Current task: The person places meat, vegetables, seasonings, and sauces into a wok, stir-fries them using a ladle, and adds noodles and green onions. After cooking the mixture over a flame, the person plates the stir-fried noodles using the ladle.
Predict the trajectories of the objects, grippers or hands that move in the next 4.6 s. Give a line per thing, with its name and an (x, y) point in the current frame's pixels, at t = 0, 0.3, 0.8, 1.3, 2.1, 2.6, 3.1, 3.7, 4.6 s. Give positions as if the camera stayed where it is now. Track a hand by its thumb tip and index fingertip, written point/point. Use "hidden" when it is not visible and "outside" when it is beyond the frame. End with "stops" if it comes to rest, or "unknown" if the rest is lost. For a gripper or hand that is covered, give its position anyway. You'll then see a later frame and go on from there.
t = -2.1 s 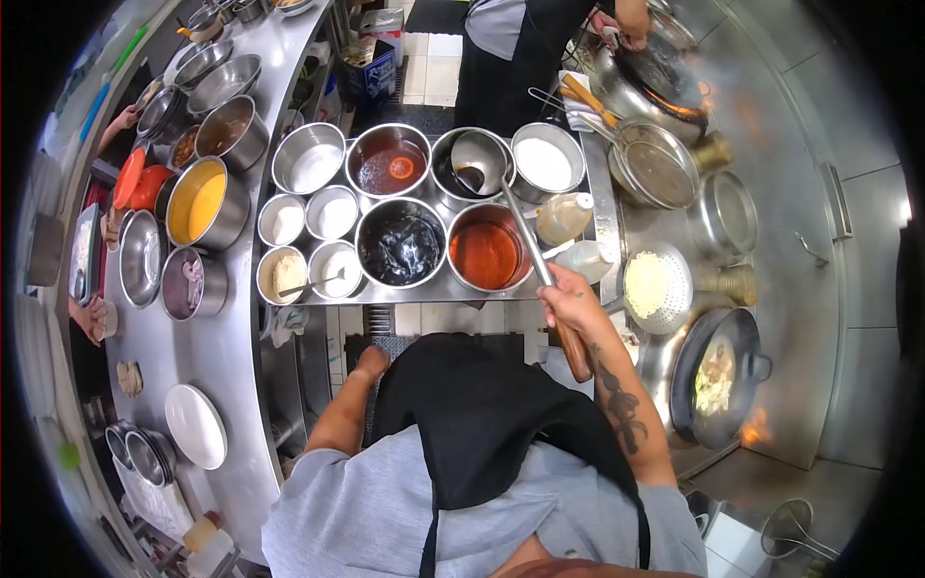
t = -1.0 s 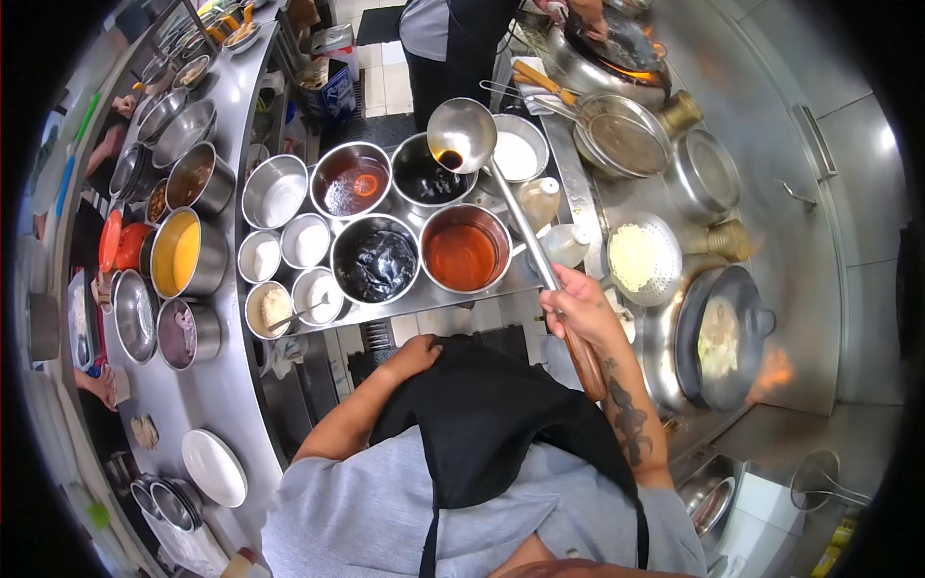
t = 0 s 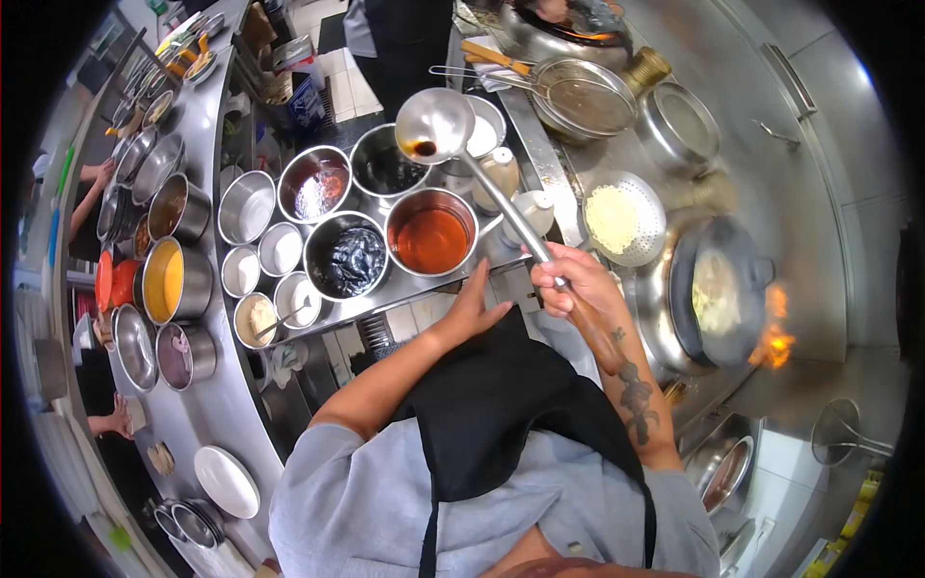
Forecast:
steel ladle with wooden handle: (499, 198) (652, 207) (752, 355) (758, 369) (755, 379) (754, 371) (739, 355) (735, 361) (738, 390)
beige plastic squeeze bottle: (529, 217) (529, 217) (542, 208) (683, 210) (747, 263) (707, 237) (554, 219) stops
plastic jug of dark sauce: (497, 173) (497, 173) (497, 173) (497, 173) (497, 173) (497, 173) (497, 173) (494, 171) (600, 119)
left hand: (507, 307)/(484, 261) (550, 248)/(512, 204) (560, 235)/(535, 195) (685, 251)/(687, 197) (751, 280)/(769, 274) (699, 269)/(700, 229) (569, 240)/(545, 205) (516, 187)/(486, 164) (612, 157)/(587, 104)
right hand: (547, 267)/(531, 254) (684, 312)/(661, 281) (728, 382)/(730, 370) (726, 402)/(731, 388) (722, 419)/(730, 400) (729, 397)/(734, 390) (714, 395)/(720, 384) (706, 409)/(719, 396) (708, 424)/(719, 417)

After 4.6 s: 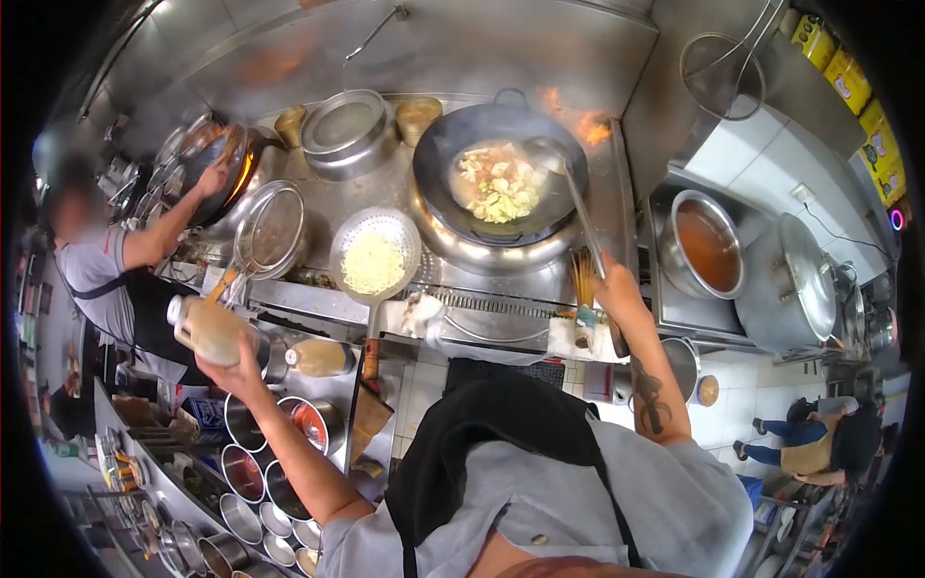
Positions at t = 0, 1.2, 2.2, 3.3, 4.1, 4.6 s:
steel ladle with wooden handle: (582, 217) (564, 191) (540, 207) (548, 200) (571, 207) (582, 202)
plastic jug of dark sauce: (214, 331) (426, 165) (212, 345) (273, 363) stops
left hand: (243, 329)/(203, 336) (442, 175)/(441, 136) (228, 336)/(205, 346) (282, 389)/(256, 382) (527, 247)/(518, 250) (519, 249)/(507, 252)
right hand: (598, 275)/(602, 253) (584, 257)/(574, 243) (569, 257)/(563, 251) (569, 244)/(564, 237) (587, 251)/(588, 240) (625, 264)/(622, 240)

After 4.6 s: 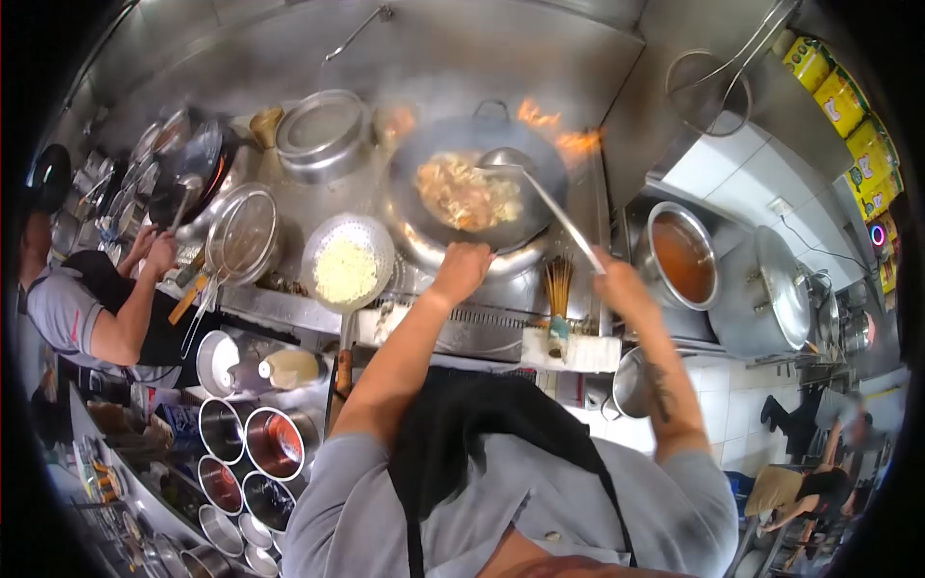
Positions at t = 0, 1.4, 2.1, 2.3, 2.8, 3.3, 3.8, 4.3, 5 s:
steel ladle with wooden handle: (559, 215) (558, 213) (402, 211) (446, 174) (564, 203) (552, 220) (505, 222) (507, 231) (540, 222)
perforated steel skimmer: (348, 262) (348, 263) (339, 223) (367, 210) (442, 154) (340, 138) (339, 265) (340, 251) (340, 251)
pale yellow noodles: (345, 270) (344, 272) (327, 229) (355, 223) (454, 176) (464, 189) (464, 189) (472, 197) (478, 196)
crumpled white cloth: (387, 321) (387, 321) (387, 321) (387, 321) (387, 321) (387, 321) (387, 321) (401, 318) (409, 312)
left hand: (494, 262)/(482, 265) (357, 343)/(340, 322) (358, 333)/(352, 322) (370, 312)/(366, 301) (436, 232)/(430, 225) (365, 238)/(354, 227) (346, 336)/(349, 337) (408, 345)/(387, 306) (407, 293)/(422, 297)
right hand: (601, 278)/(599, 254) (566, 301)/(575, 280) (442, 262)/(425, 252) (481, 251)/(466, 230) (572, 280)/(564, 256) (566, 291)/(563, 267) (529, 281)/(528, 258) (537, 284)/(536, 259) (570, 285)/(572, 266)

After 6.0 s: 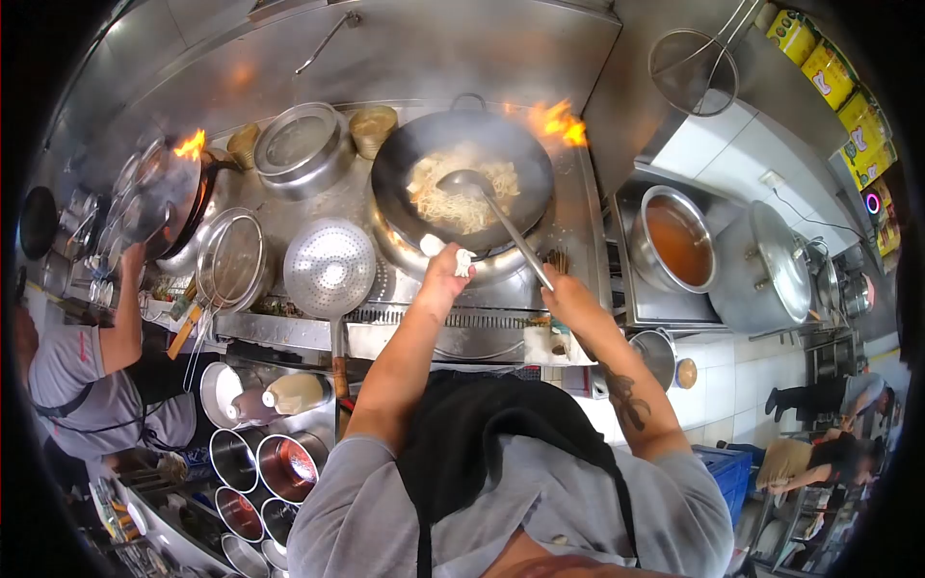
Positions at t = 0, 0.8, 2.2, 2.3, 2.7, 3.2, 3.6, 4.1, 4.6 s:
steel ladle with wooden handle: (513, 234) (562, 239) (600, 275) (597, 282) (589, 286) (583, 296) stops
crumpled white cloth: (448, 256) (446, 257) (358, 316) (361, 321) (392, 326) (404, 328) (394, 332) stops
left hand: (458, 245)/(461, 245) (456, 248)/(458, 247) (374, 326)/(361, 315) (373, 335)/(359, 326) (393, 340)/(370, 320) (407, 340)/(387, 320) (412, 437)/(383, 421) outside outside
right hand: (547, 293)/(549, 268) (582, 318)/(591, 298) (600, 332)/(609, 319) (596, 339)/(605, 330) (593, 335)/(604, 322) (602, 324)/(607, 308) (488, 361)/(474, 344) (444, 432)/(425, 425) (410, 475)/(401, 463)

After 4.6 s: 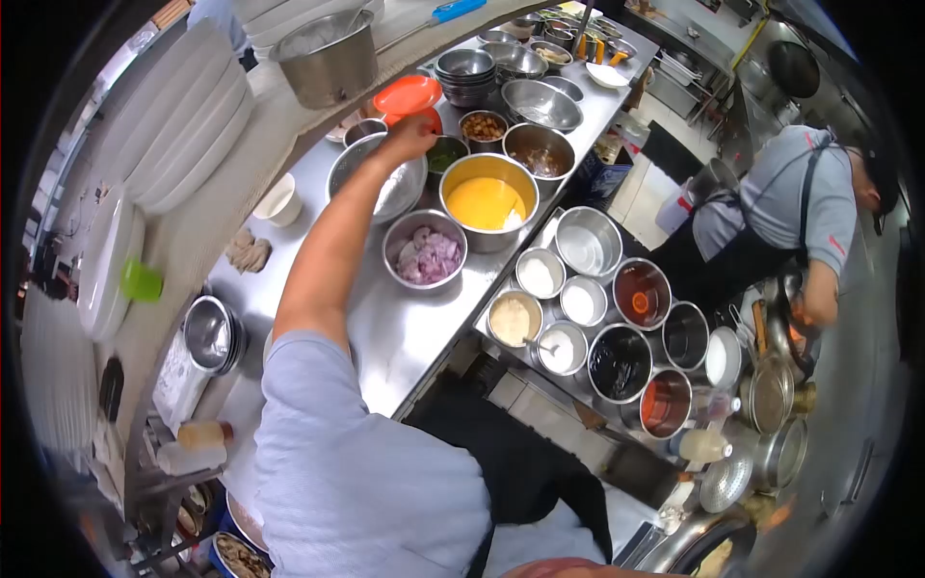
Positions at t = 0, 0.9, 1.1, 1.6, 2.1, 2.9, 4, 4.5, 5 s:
handful of green onions: (442, 153) (445, 158) (444, 156) (436, 136) (457, 178) (679, 495) outside outside outside
left hand: (431, 136)/(432, 126) (441, 150)/(443, 149) (439, 147)/(444, 143) (434, 117)/(436, 115) (463, 180)/(467, 174) (696, 527)/(698, 523) outside outside outside
right hand: (580, 486)/(589, 479) (567, 477)/(576, 473) (566, 478)/(574, 474) (563, 479)/(570, 475) (547, 512)/(553, 507) outside outside outside outside

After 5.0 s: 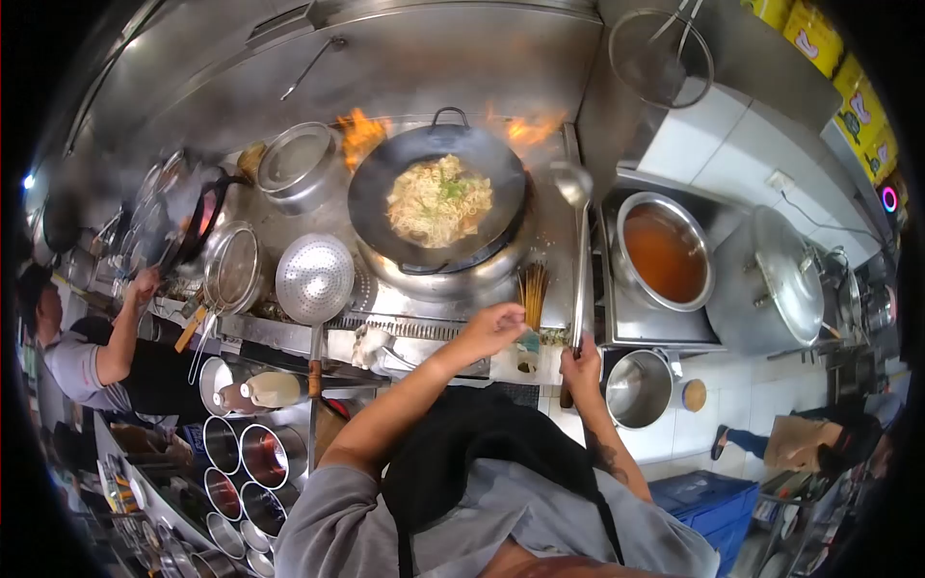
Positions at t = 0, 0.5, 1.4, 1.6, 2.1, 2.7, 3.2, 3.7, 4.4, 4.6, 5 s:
steel ladle with wooden handle: (581, 260) (393, 182) (276, 186) (284, 170) (258, 148) (288, 148) (275, 157) (282, 161) (279, 153) (286, 172) (282, 150)
left hand: (525, 328)/(525, 311) (390, 255)/(384, 246) (281, 195)/(280, 197) (266, 165)/(266, 169) (260, 167)/(262, 174) (275, 134)/(274, 137) (274, 174)/(274, 181) (266, 147)/(263, 154) (282, 162)/(281, 167) (285, 176)/(284, 181) (265, 136)/(264, 140)
right hand: (566, 350)/(573, 336) (552, 318)/(554, 302) (511, 356)/(516, 339) (503, 353)/(510, 337) (496, 348)/(499, 328) (497, 369)/(502, 351) (499, 364)/(504, 345) (497, 366)/(503, 350) (496, 359)/(501, 342) (495, 360)/(501, 344) (495, 367)/(500, 351)

